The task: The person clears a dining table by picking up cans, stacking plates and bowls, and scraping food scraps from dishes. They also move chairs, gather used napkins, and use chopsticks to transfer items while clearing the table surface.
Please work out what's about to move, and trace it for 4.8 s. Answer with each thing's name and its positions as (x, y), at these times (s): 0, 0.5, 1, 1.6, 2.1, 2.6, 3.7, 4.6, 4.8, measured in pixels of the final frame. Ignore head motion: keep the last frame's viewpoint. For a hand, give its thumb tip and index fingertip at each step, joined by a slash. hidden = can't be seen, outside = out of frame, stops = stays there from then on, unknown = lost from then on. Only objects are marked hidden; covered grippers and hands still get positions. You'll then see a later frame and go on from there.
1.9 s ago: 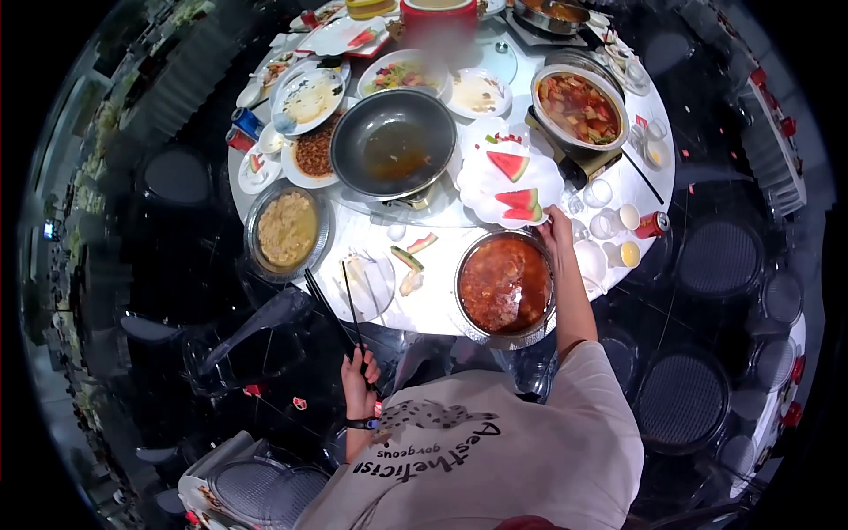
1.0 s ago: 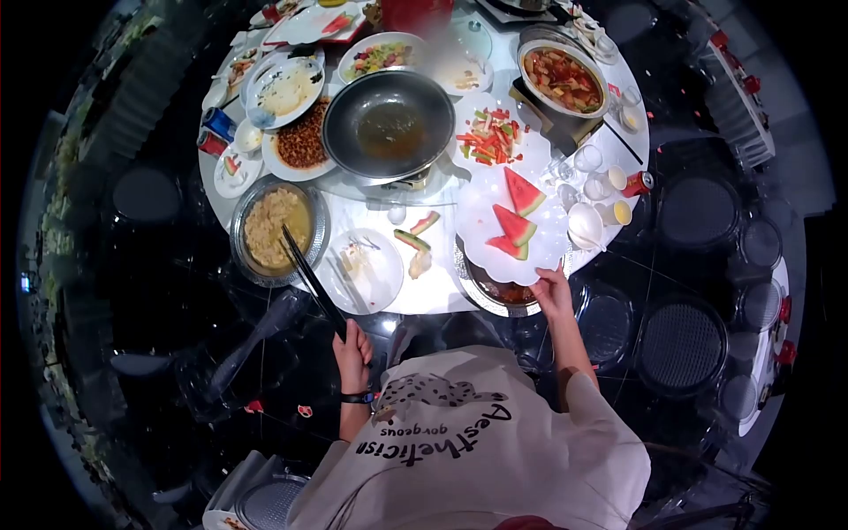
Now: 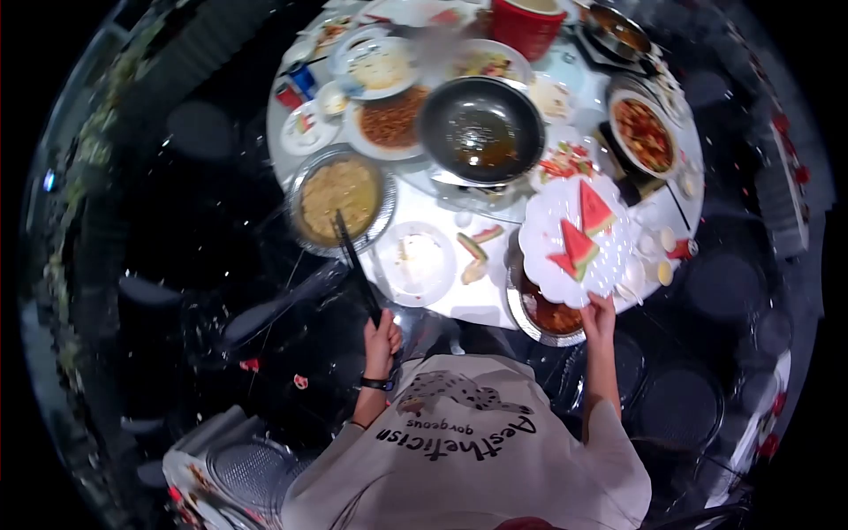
white scalloped plate: (575, 240) (450, 266) (594, 237) (619, 204) (529, 272) (506, 286) (582, 177) stops
watermelon slices: (580, 235) (463, 256) (595, 233) (570, 169) (570, 169) (570, 169) hidden hidden hidden
bundle of black chopsticks: (359, 270) (326, 290) (331, 271) (372, 257) (514, 276) (488, 283) (581, 171) (557, 174) (557, 174)
left hand: (385, 312)/(390, 322) (352, 320)/(358, 330) (359, 306)/(362, 318) (391, 302)/(391, 313) (478, 312)/(466, 299) (459, 321)/(454, 287) (568, 205)/(569, 184) (532, 300)/(539, 290) (506, 305)/(508, 297)
right hand: (589, 296)/(597, 269) (497, 307)/(495, 282) (616, 284)/(617, 268) (646, 199)/(640, 194) (554, 320)/(565, 299) (511, 336)/(527, 317) (591, 214)/(599, 218) (636, 284)/(633, 284) (640, 284)/(637, 278)

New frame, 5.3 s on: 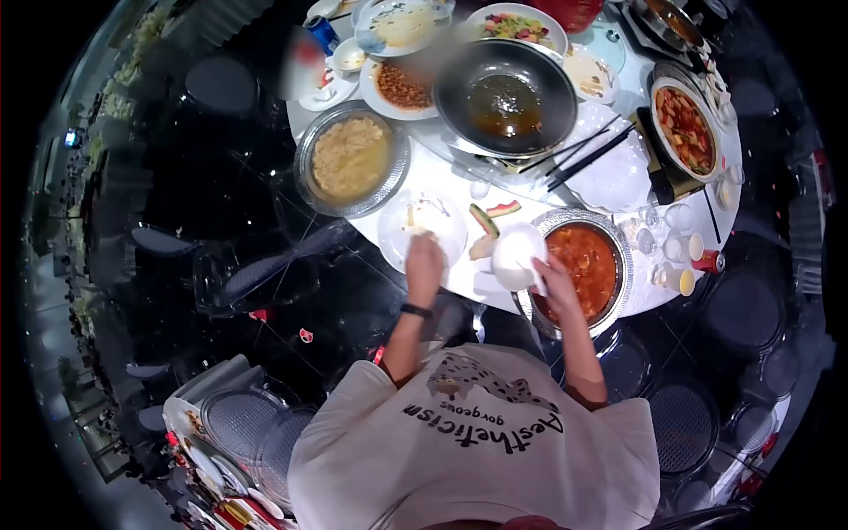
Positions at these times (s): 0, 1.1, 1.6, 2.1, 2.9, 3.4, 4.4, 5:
small white bowl: (518, 256) (477, 271) (461, 226) (492, 261) stops
white ceramic spoon: (525, 265) (479, 273) (488, 273) (497, 272) (491, 276) (459, 283) (585, 230) hidden
small round white plate: (421, 229) (429, 238) (397, 224) (410, 247) (418, 229) stops
tiny clear shot glass: (478, 189) (478, 189) (478, 189) (478, 189) (470, 174) (471, 180) hidden hidden
left hand: (445, 249)/(438, 239) (394, 244)/(397, 234) (376, 247)/(372, 240) (379, 259)/(379, 249) (482, 189)/(474, 176) (493, 193)/(479, 185) (591, 206)/(605, 201) (510, 269)/(517, 253)
right hand: (537, 260)/(533, 253) (491, 280)/(490, 273) (481, 236)/(481, 231) (507, 271)/(507, 265) (497, 281)/(497, 281) (459, 298)/(456, 304) (581, 238)/(580, 240) (671, 248)/(692, 265)

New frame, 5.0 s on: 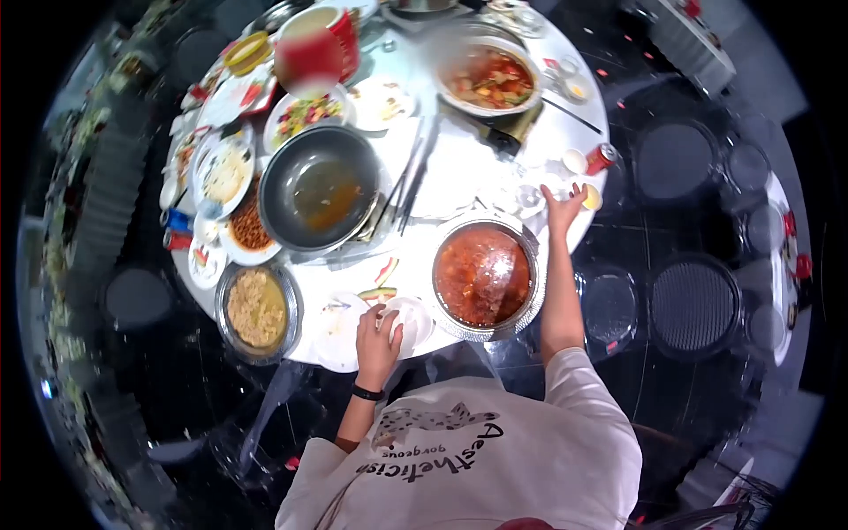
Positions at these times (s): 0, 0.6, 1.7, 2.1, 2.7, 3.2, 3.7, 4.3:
tiny clear shot glass: hidden (357, 350) (331, 366) (321, 372) (494, 332) hidden hidden hidden
clear plastic cup: (560, 188) (486, 191) (247, 239) (360, 226) (543, 177) stops
paper cup with yellow inside: (590, 197) (590, 197) (590, 197) (590, 197) (590, 197) (589, 197) (584, 112) (531, 62)
left hand: (400, 326)/(396, 311) (354, 358)/(349, 351) (255, 386)/(256, 382) (303, 375)/(305, 371) (496, 323)/(496, 318) (520, 306)/(519, 298) (488, 313)/(486, 306) (442, 307)/(442, 301)
right hand: (543, 187)/(577, 182) (458, 217)/(482, 172) (238, 225)/(228, 232) (326, 252)/(353, 220) (537, 186)/(564, 167) (587, 205)/(607, 184) (582, 125)/(591, 105) (534, 68)/(520, 60)

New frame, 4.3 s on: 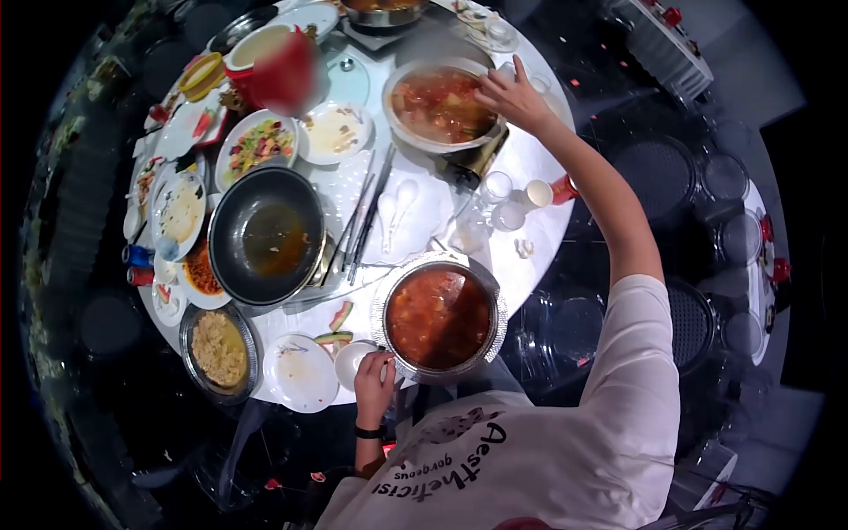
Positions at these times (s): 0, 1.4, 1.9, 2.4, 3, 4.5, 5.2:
paper cup with yellow inside: (493, 90) (534, 195) stops
red soda can: (563, 189) (573, 184) (574, 222) (482, 57) (547, 104) (517, 169) (517, 169)
pair of black chopsticks: (538, 137) (538, 137) (538, 137) (538, 137) (538, 137) (538, 133) (582, 153)
white bowl with yellow residue: (547, 109) (547, 109) (547, 109) hidden hidden (582, 118) (547, 137)
left hand: (393, 364)/(393, 357) (530, 282)/(528, 278) (593, 246)/(566, 205) (494, 283)/(459, 268) (468, 298)/(448, 289) (550, 157)/(545, 157) (601, 179)/(599, 172)
right hand: (495, 97)/(480, 88) (572, 193)/(581, 162) (611, 232)/(589, 184) (486, 77)/(470, 70) (547, 118)/(553, 96) (593, 125)/(589, 127) (544, 87)/(531, 66)

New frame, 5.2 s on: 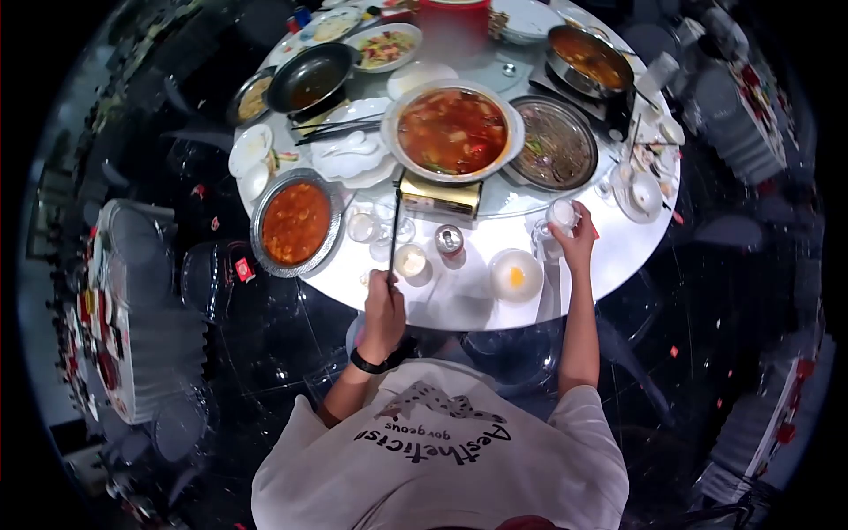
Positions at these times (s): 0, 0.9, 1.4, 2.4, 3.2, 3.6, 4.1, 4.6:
pair of black chopsticks: (394, 238) (242, 292) (193, 239) (190, 220) (231, 183) (225, 99) (254, 138) (311, 208)
clear plastic cup: (563, 216) (460, 111) (264, 108) (259, 104) (241, 101) (242, 104) (231, 103) (312, 237)
left hand: (395, 290)/(395, 279) (267, 319)/(266, 314) (208, 260)/(209, 257) (202, 243)/(203, 241) (229, 212)/(231, 208) (241, 108)/(236, 109) (242, 103)/(227, 102) (318, 256)/(315, 224)
right hand: (549, 225)/(571, 203) (459, 120)/(446, 108) (248, 127)/(256, 93) (257, 107)/(250, 102) (349, 205)/(356, 191) (328, 218)/(330, 210) (432, 301)/(446, 298) (417, 268)/(427, 263)

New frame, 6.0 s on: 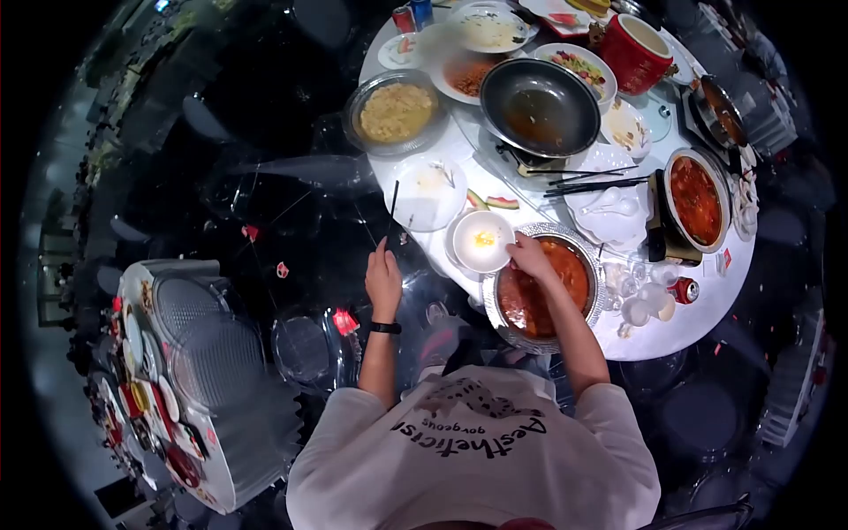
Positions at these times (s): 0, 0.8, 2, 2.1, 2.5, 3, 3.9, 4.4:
pair of black chopsticks: (392, 215) (618, 160) hidden hidden hidden hidden hidden hidden
white bowl with yellow residue: (484, 241) (466, 232) stops
clear chair with oval back: (302, 171) (302, 171) (302, 171) (302, 171) (282, 168) (243, 152) (247, 98) (247, 98)
left hand: (389, 252)/(384, 238) (599, 174)/(607, 162) (224, 184)/(214, 182) (221, 190)/(227, 192) (240, 162)/(242, 160) (202, 144)/(211, 135) (336, 42)/(341, 41) (380, 57)/(378, 54)
right hand: (508, 245)/(506, 243) (538, 295)/(542, 289) (368, 181)/(368, 176) (319, 173)/(326, 162) (264, 168)/(269, 148) (206, 167)/(208, 150) (359, 78)/(359, 77) (396, 43)/(405, 41)

